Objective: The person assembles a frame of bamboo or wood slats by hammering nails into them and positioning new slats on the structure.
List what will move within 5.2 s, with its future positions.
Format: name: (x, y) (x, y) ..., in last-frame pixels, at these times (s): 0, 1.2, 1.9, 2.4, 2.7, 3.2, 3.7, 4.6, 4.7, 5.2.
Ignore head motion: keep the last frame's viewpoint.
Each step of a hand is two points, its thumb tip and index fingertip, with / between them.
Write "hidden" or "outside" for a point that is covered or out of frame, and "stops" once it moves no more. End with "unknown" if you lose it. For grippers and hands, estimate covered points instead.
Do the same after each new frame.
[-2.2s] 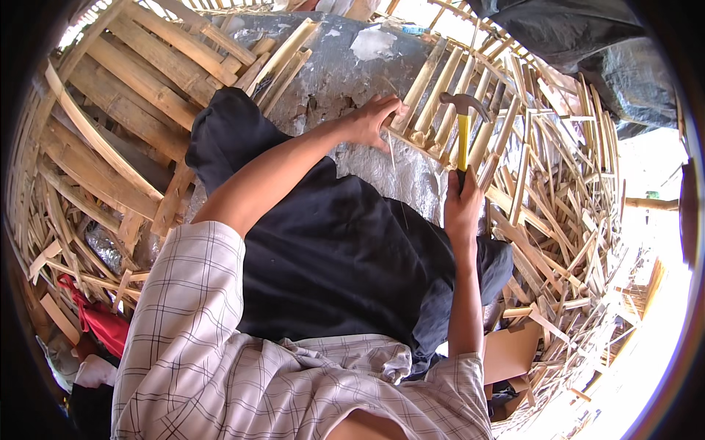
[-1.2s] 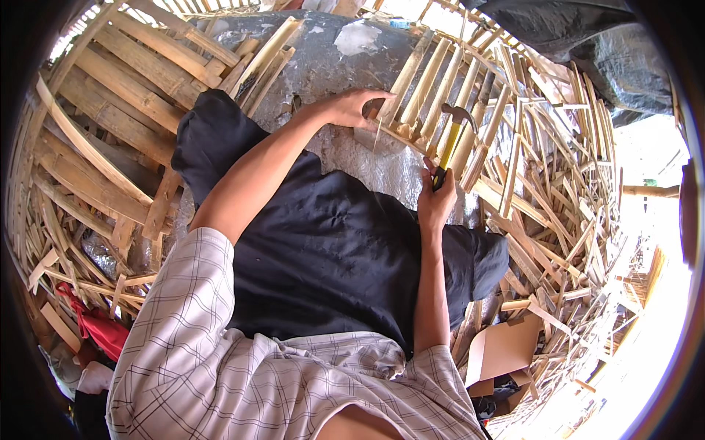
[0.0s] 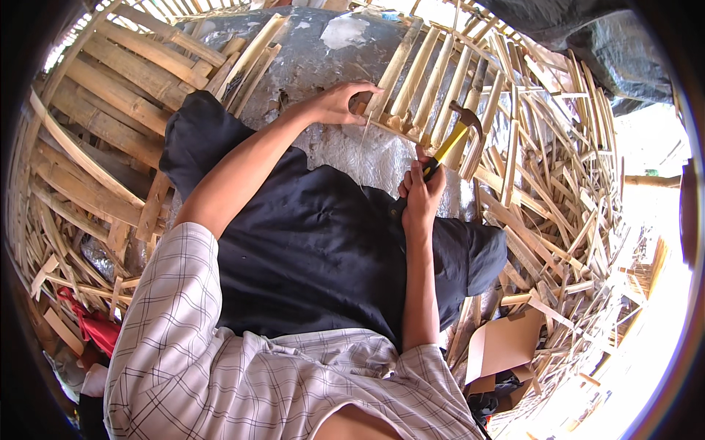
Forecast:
claw hammer with yellow and black handle: (449, 142) (445, 142) (442, 144) (431, 142) (431, 142) (428, 142) (427, 143) (424, 143) (424, 143) (409, 134)
left hand: (366, 124)/(384, 91) (366, 123)/(382, 89) (362, 120)/(381, 91) (360, 119)/(382, 92) (358, 116)/(383, 90) (352, 121)/(383, 92) (344, 121)/(384, 91) (339, 116)/(380, 90) (345, 114)/(382, 90) (371, 141)/(385, 91)
right hand: (416, 162)/(419, 163) (415, 166)/(416, 162) (413, 168)/(415, 158) (402, 171)/(403, 155) (402, 172)/(401, 156) (400, 171)/(398, 158) (400, 173)/(396, 161) (397, 174)/(394, 161) (398, 173)/(394, 161) (407, 166)/(409, 174)

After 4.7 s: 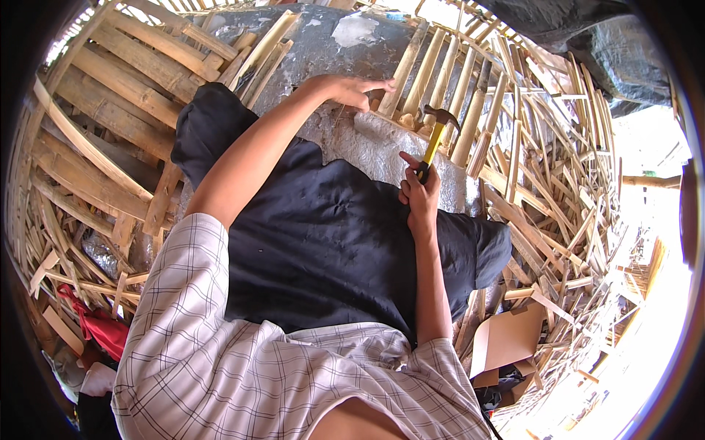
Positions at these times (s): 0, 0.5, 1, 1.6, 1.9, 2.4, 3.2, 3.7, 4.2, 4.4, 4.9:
claw hammer with yellow and black handle: (434, 141) (420, 132) (432, 116) (421, 126) (471, 103) (420, 124) (442, 115) (410, 135) (419, 121) (480, 103) (449, 137)
left hand: (356, 111)/(392, 89) (381, 138)/(396, 89) (383, 137)/(389, 89) (387, 139)/(396, 91) (384, 137)/(393, 89) (387, 137)/(396, 89) (382, 134)/(393, 88) (386, 134)/(395, 90) (385, 135)/(394, 87) (384, 135)/(392, 91) (384, 125)/(397, 91)
right hand: (409, 169)/(405, 158) (418, 163)/(420, 170) (433, 148)/(439, 153) (429, 155)/(436, 152) (452, 135)/(456, 141) (430, 156)/(437, 150) (431, 146)/(440, 142) (416, 162)/(425, 156) (426, 155)/(434, 146) (451, 132)/(458, 132) (437, 160)/(440, 170)

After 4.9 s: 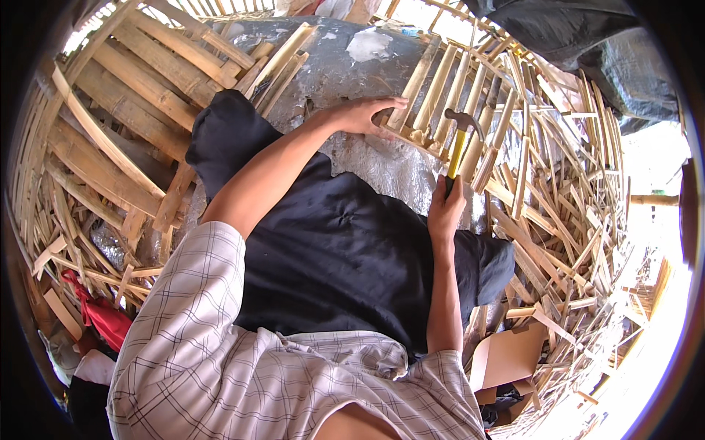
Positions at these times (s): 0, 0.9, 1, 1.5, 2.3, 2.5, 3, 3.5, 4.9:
claw hammer with yellow and black handle: (456, 153) (462, 150) (462, 151) (444, 148) (435, 135) (426, 140) (440, 137) (447, 121) (428, 133)
left hand: (393, 139)/(407, 105) (397, 137)/(410, 107) (398, 137)/(410, 107) (397, 134)/(404, 107) (393, 117)/(404, 109) (389, 116)/(406, 108) (392, 117)/(412, 110) (387, 113)/(408, 107) (384, 114)/(405, 106)
right hand: (444, 176)/(446, 185) (445, 172)/(446, 165) (445, 172)/(445, 164) (436, 174)/(439, 167) (434, 165)/(440, 168) (429, 169)/(437, 170) (439, 168)/(448, 166) (442, 158)/(451, 154) (431, 165)/(439, 162)

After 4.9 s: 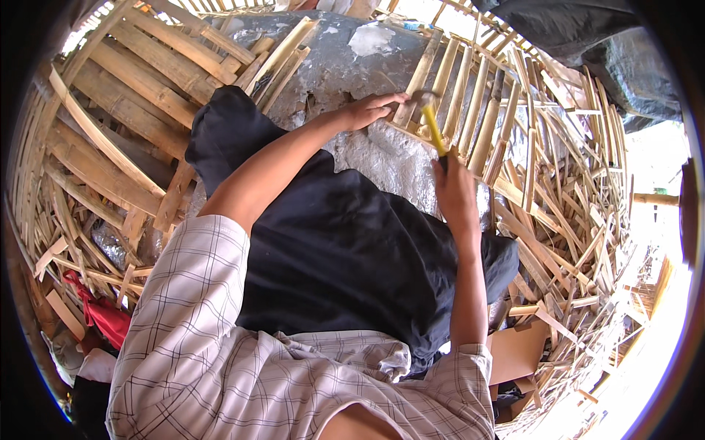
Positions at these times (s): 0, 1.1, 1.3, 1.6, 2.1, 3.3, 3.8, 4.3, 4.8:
claw hammer with yellow and black handle: (434, 130) (418, 141) (441, 145) (471, 146) (486, 149) (484, 150) (479, 148) (473, 148) (472, 149)
left hand: (389, 110)/(411, 102) (390, 114)/(409, 104) (393, 118)/(415, 105) (400, 130)/(415, 103) (389, 123)/(405, 113) (375, 106)/(406, 104) (378, 111)/(404, 107) (389, 122)/(409, 110) (391, 119)/(413, 113)
right hand: (437, 162)/(445, 160) (422, 175)/(431, 171) (429, 173)/(433, 180) (458, 168)/(457, 176) (467, 167)/(462, 173) (467, 168)/(459, 177) (461, 169)/(455, 176) stops

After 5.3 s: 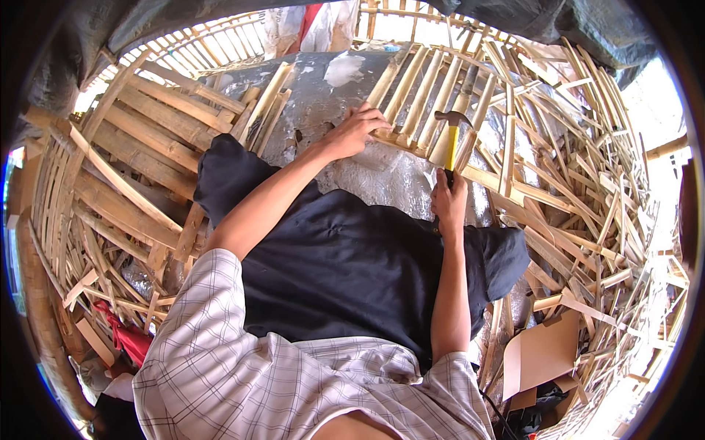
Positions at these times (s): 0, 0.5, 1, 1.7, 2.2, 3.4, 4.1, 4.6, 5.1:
claw hammer with yellow and black handle: (452, 146) (455, 148) (449, 147) (452, 147) (443, 153) (439, 161) (417, 146) (423, 141) (422, 142)
small metal nail: hidden hidden hidden hidden (381, 116) (382, 133) (385, 131) stops
left hand: (369, 139)/(388, 130) (326, 99)/(330, 90) (255, 125)/(255, 120) (262, 107)/(257, 106) (382, 119)/(380, 116) (380, 133)/(380, 129) (384, 131)/(374, 113) stops
right hand: (440, 171)/(439, 182) (444, 171)/(442, 183) (439, 171)/(437, 184) (439, 170)/(440, 180) (434, 178)/(439, 190) (428, 189)/(434, 200) (420, 177)/(429, 181) (423, 170)/(433, 170) (426, 172)/(434, 170)

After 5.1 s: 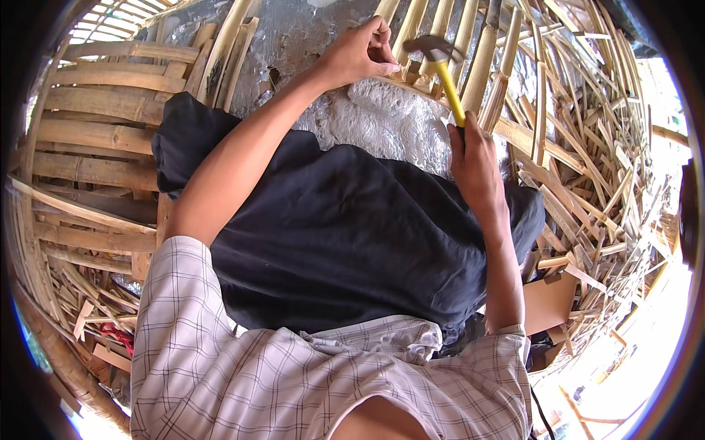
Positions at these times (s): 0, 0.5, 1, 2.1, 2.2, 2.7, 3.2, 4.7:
claw hammer with yellow and black handle: (448, 89) (443, 86) (452, 72) (427, 54) (430, 54) (434, 58) (434, 63) (415, 57)
left hand: (396, 68)/(382, 47) (386, 53)/(399, 45) (378, 54)/(397, 54) (380, 58)/(398, 61) (373, 53)/(392, 55) (375, 57)/(393, 54) (378, 62)/(400, 59) (377, 62)/(392, 60)
right hand: (452, 128)/(461, 126) (456, 126)/(466, 129) (461, 113)/(470, 112) (458, 93)/(463, 86) (463, 89)/(470, 88) (466, 79)/(476, 88) (463, 88)/(473, 97) (459, 80)/(464, 82)

